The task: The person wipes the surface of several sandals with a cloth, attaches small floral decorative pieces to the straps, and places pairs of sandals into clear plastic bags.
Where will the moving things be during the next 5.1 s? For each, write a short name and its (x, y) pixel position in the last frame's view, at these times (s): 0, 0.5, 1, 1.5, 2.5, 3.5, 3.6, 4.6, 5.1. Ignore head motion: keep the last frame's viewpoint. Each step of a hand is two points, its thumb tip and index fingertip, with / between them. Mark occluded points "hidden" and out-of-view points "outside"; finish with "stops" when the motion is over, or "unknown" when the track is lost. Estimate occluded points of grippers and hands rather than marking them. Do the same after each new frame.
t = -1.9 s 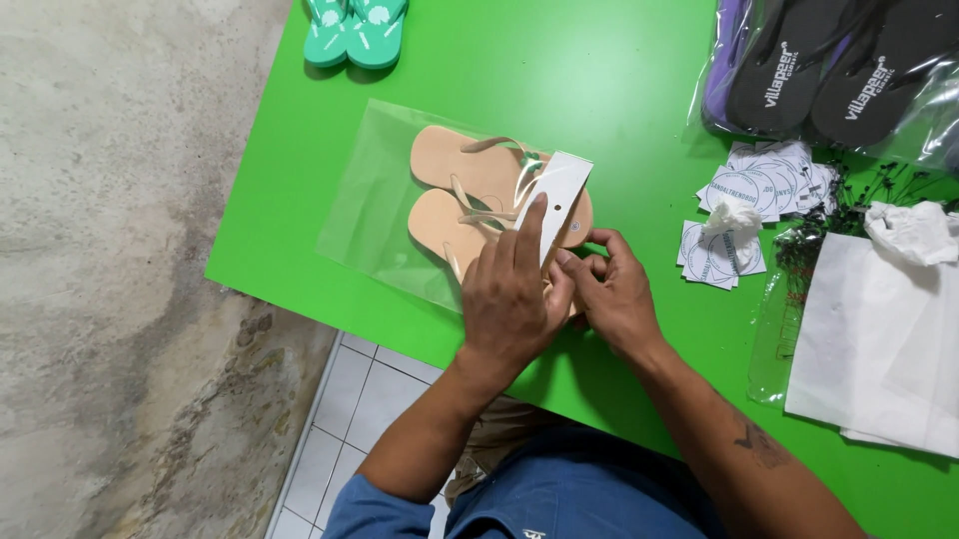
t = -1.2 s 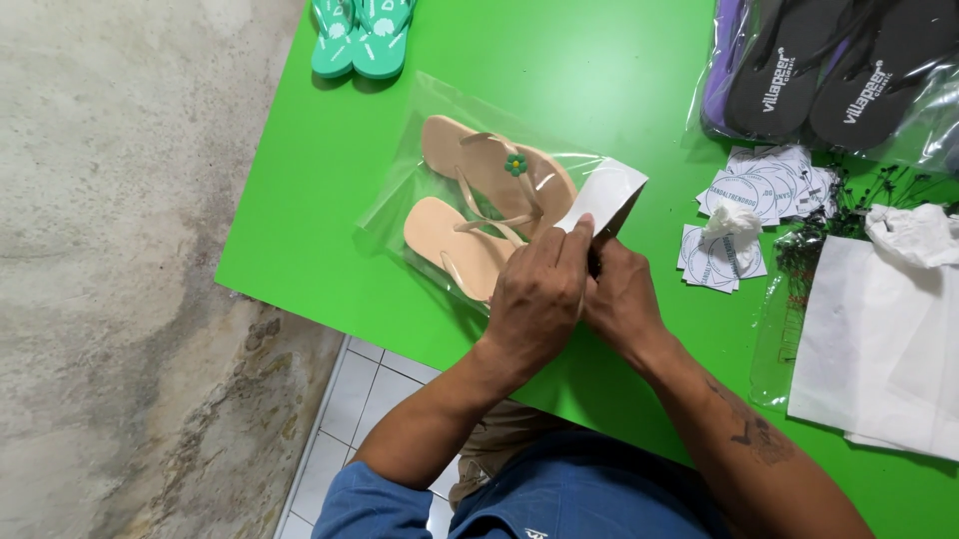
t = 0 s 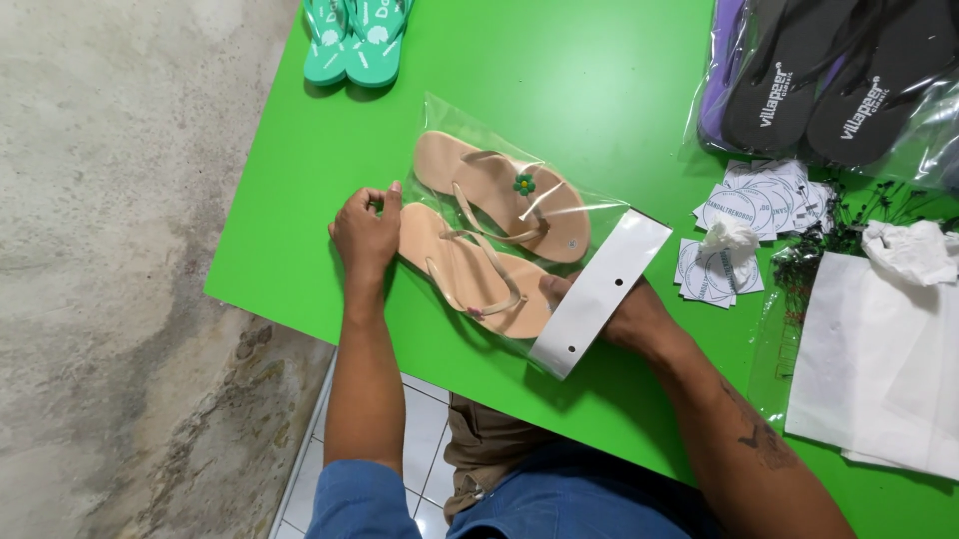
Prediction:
beige sandal with pink flower: (479, 274) (489, 264) (483, 273) (469, 277) (467, 258) (463, 264) (458, 262) (473, 247) (473, 247)
clear plastic bag with white header: (517, 240) (524, 232) (516, 239) (508, 241) (506, 237) (497, 238) (497, 238) (508, 245) (510, 240)
left hand: (398, 186)/(390, 205) (410, 206)/(396, 194) (392, 216)/(384, 225) (382, 209)/(376, 216) (403, 214)/(385, 177) (594, 344)/(596, 283) (597, 346)/(603, 288) (599, 362)/(604, 310) (611, 336)/(609, 290)
right hand: (548, 288)/(565, 313) (564, 228)/(580, 252) (573, 247)/(581, 262) (562, 316)/(548, 273) (570, 243)/(597, 259) (566, 292)/(577, 268) (568, 289)/(578, 262) (562, 254)/(577, 222) (558, 261)/(551, 222)

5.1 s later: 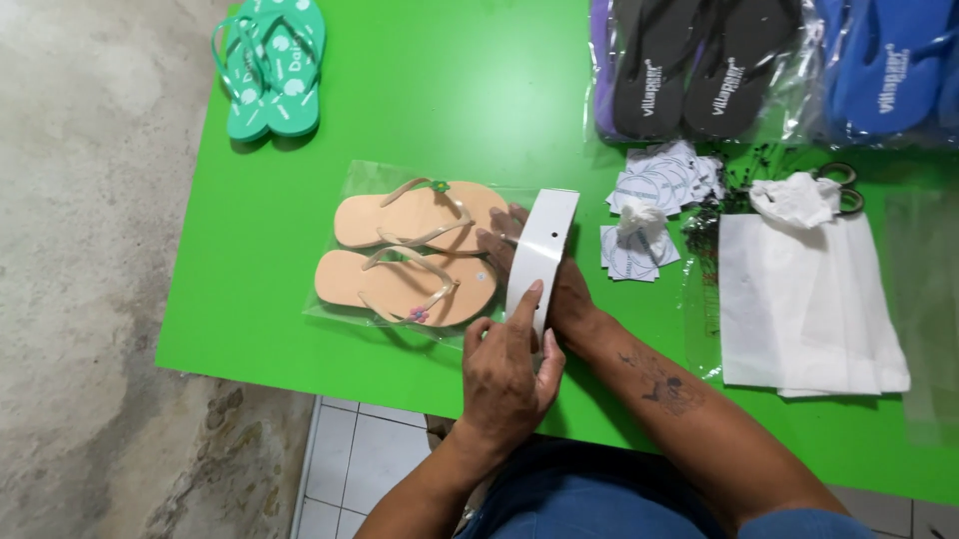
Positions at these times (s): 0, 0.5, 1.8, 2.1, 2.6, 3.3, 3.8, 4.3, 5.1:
beige sandal with pink flower: (408, 286) (408, 286) (408, 286) (408, 286) (408, 286) (408, 286) (408, 286) (408, 286) (392, 273)
clear plastic bag with white header: (439, 258) (435, 237) (435, 241) (435, 241) (435, 241) (435, 241) (435, 242) (439, 242) (436, 253)
small square paper label: hidden hidden (613, 158) (600, 145) (611, 170) (616, 285) (582, 268) (480, 261) (473, 273)
small square paper label: hidden hidden hidden (594, 145) (604, 166) (592, 156) stops
left hand: (550, 330)/(534, 286) (589, 195)/(573, 168) (592, 162)/(585, 157) (577, 133)/(577, 124) (590, 163)/(604, 118) (587, 320)/(565, 278) (526, 334)/(511, 293) (525, 340)/(522, 310) (442, 279)/(413, 243)
right hand: (498, 270)/(483, 235) (550, 285)/(549, 270) (566, 296)/(570, 282) (562, 301)/(566, 287) (590, 290)/(595, 270) (631, 287)/(629, 299) (590, 272)/(601, 288) (488, 263)/(508, 271) (495, 243)/(506, 251)

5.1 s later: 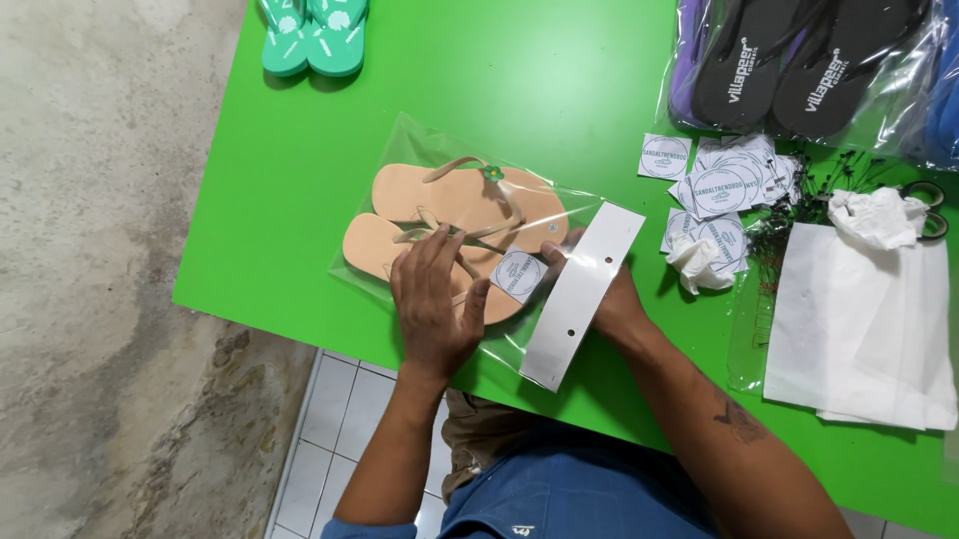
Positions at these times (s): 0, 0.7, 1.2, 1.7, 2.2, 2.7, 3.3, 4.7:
beige sandal with green flower: (470, 204) (470, 204) (483, 205) (448, 258) (462, 274) (495, 297) (506, 266) outside
beige sandal with pink flower: (435, 269) (433, 269) (440, 272) (487, 314) (510, 329) (562, 340) (589, 273) outside
clear plastic bag with white header: (482, 250) (478, 248) (483, 250) (487, 261) (508, 281) (535, 293) (546, 243) outside
small square paper label: (517, 274) (519, 273) (519, 273) (532, 235) (545, 242) (565, 245) (547, 175) outside
left hand: (487, 282)/(459, 237) (501, 261)/(477, 217) (477, 177)/(451, 138) (410, 228)/(378, 246) (518, 155)/(502, 163) (521, 176)/(512, 184) (466, 143)/(469, 156) (597, 126)/(577, 84)
right hand: (546, 246)/(555, 254) (556, 234)/(552, 260) (619, 256)/(596, 296) (605, 202)/(629, 194) (626, 238)/(659, 204) (675, 201)/(685, 186) (635, 244)/(613, 248) (935, 99)/outside

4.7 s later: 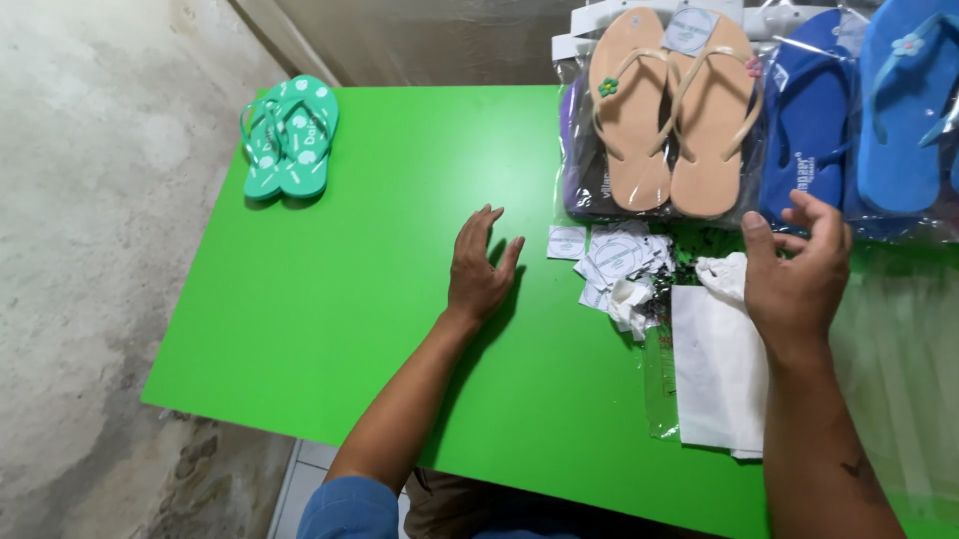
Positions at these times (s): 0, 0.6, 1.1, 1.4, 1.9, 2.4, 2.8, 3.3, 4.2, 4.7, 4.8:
teal Daisy flip-flop, right foot: (306, 135) (306, 135) (306, 135) (302, 110) (434, 212) (472, 248) (528, 250) (579, 292) (544, 281) (549, 291) (549, 293)
teal Daisy flip-flop, left foot: (265, 142) (265, 142) (241, 116) (263, 117) (381, 194) (402, 200) (409, 211) stops
crumpled white wiping tissue: (631, 305) (631, 305) (631, 305) (631, 305) (631, 305) (631, 305) (631, 305) (631, 305) (673, 275) (711, 194) (702, 179)
left hand: (520, 243)/(501, 212) (296, 181)/(254, 187) (272, 143)/(218, 159) (290, 152)/(249, 155) (409, 262)/(358, 240) (445, 224)/(406, 218) (505, 205)/(478, 234) (527, 210)/(525, 204) (530, 208)/(537, 231) (541, 224)/(548, 247) (543, 226)/(547, 251)
right hand: (750, 215)/(789, 198) (524, 343)/(521, 336) (526, 359)/(524, 344) (522, 353)/(521, 339) (540, 344)/(537, 340) (549, 357)/(545, 351) (559, 339)/(556, 329) (585, 292)/(593, 277) (663, 318)/(669, 244) (711, 191)/(719, 168) (707, 172)/(698, 136)

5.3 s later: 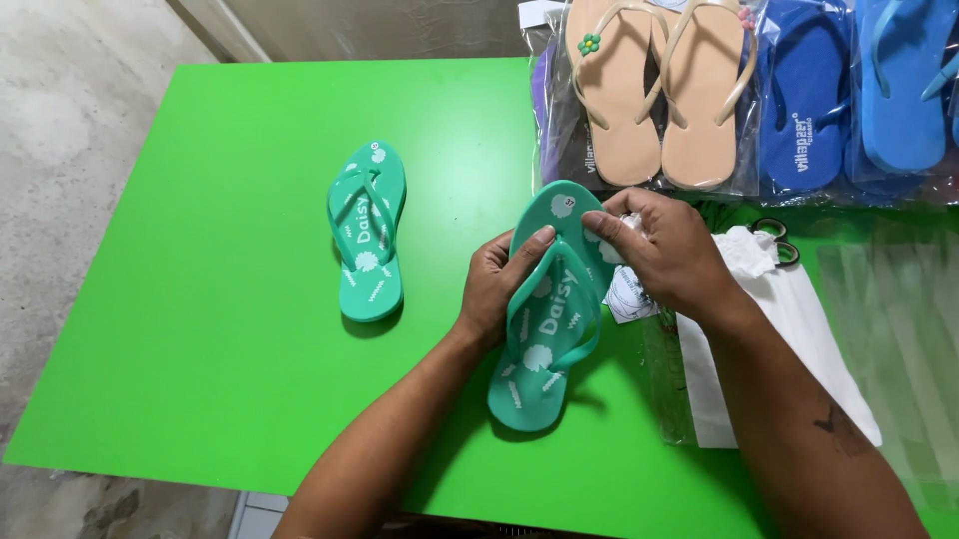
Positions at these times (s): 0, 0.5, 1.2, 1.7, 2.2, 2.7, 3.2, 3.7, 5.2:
teal Daisy flip-flop, right foot: (550, 304) (571, 305) (579, 325) (566, 320) (558, 307) (554, 301) (535, 286) (539, 281) (555, 290)
crumpled white wiping tissue: (625, 232) (599, 219) (585, 236) (599, 225) (610, 225) (631, 198) (590, 267) (599, 193) (567, 210)
left hand: (553, 228)/(551, 261) (576, 252)/(564, 261) (586, 281)/(570, 283) (576, 274)/(567, 283) (561, 270)/(566, 252) (554, 264)/(559, 251) (521, 243)/(529, 228) (529, 243)/(539, 226) (597, 307)/(576, 239)
right hand: (592, 212)/(595, 224) (588, 214)/(594, 189) (563, 235)/(557, 215) (584, 229)/(583, 207) (586, 238)/(601, 221) (602, 215)/(619, 198) (585, 281)/(588, 272) (581, 214)/(595, 194) (566, 221)/(554, 206)

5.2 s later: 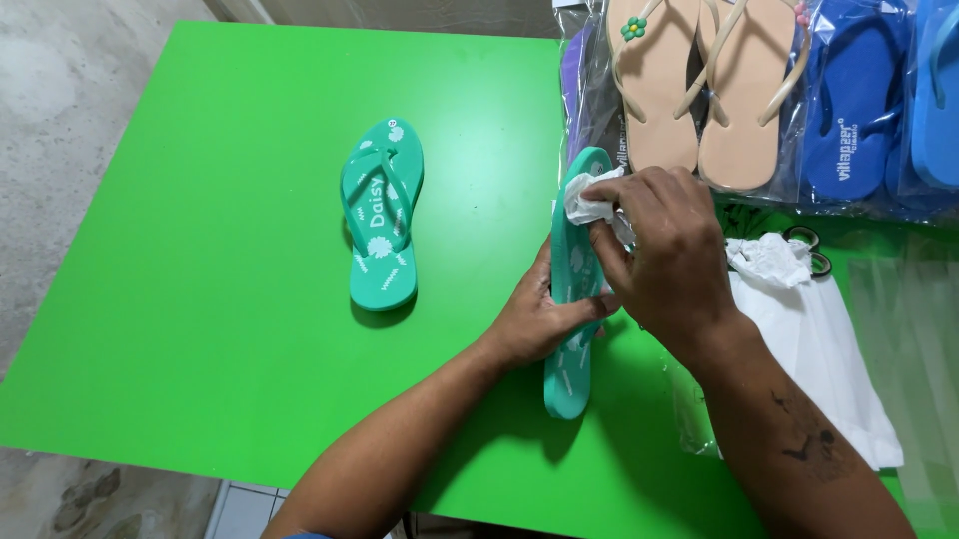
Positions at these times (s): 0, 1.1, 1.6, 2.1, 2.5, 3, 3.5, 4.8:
teal Daisy flip-flop, right foot: (577, 281) (513, 219) (504, 195) (521, 192) (536, 205) (603, 275) (605, 281) (559, 227)
crumpled white wiping tissue: (593, 199) (549, 253) (547, 286) (542, 277) (565, 314) (739, 138) (692, 162) (640, 175)
left hand: (620, 301)/(600, 229) (456, 194)/(528, 180) (468, 194)/(536, 188) (478, 192)/(549, 182) (576, 228)/(549, 207) (600, 309)/(610, 277) (617, 315)/(621, 290) (583, 235)/(571, 232)
right hand: (599, 210)/(590, 193) (553, 257)/(550, 241) (552, 299)/(555, 283) (535, 288)/(539, 268) (562, 325)/(550, 308) (719, 133)/(739, 119) (678, 146)/(693, 162) (632, 183)/(641, 173)

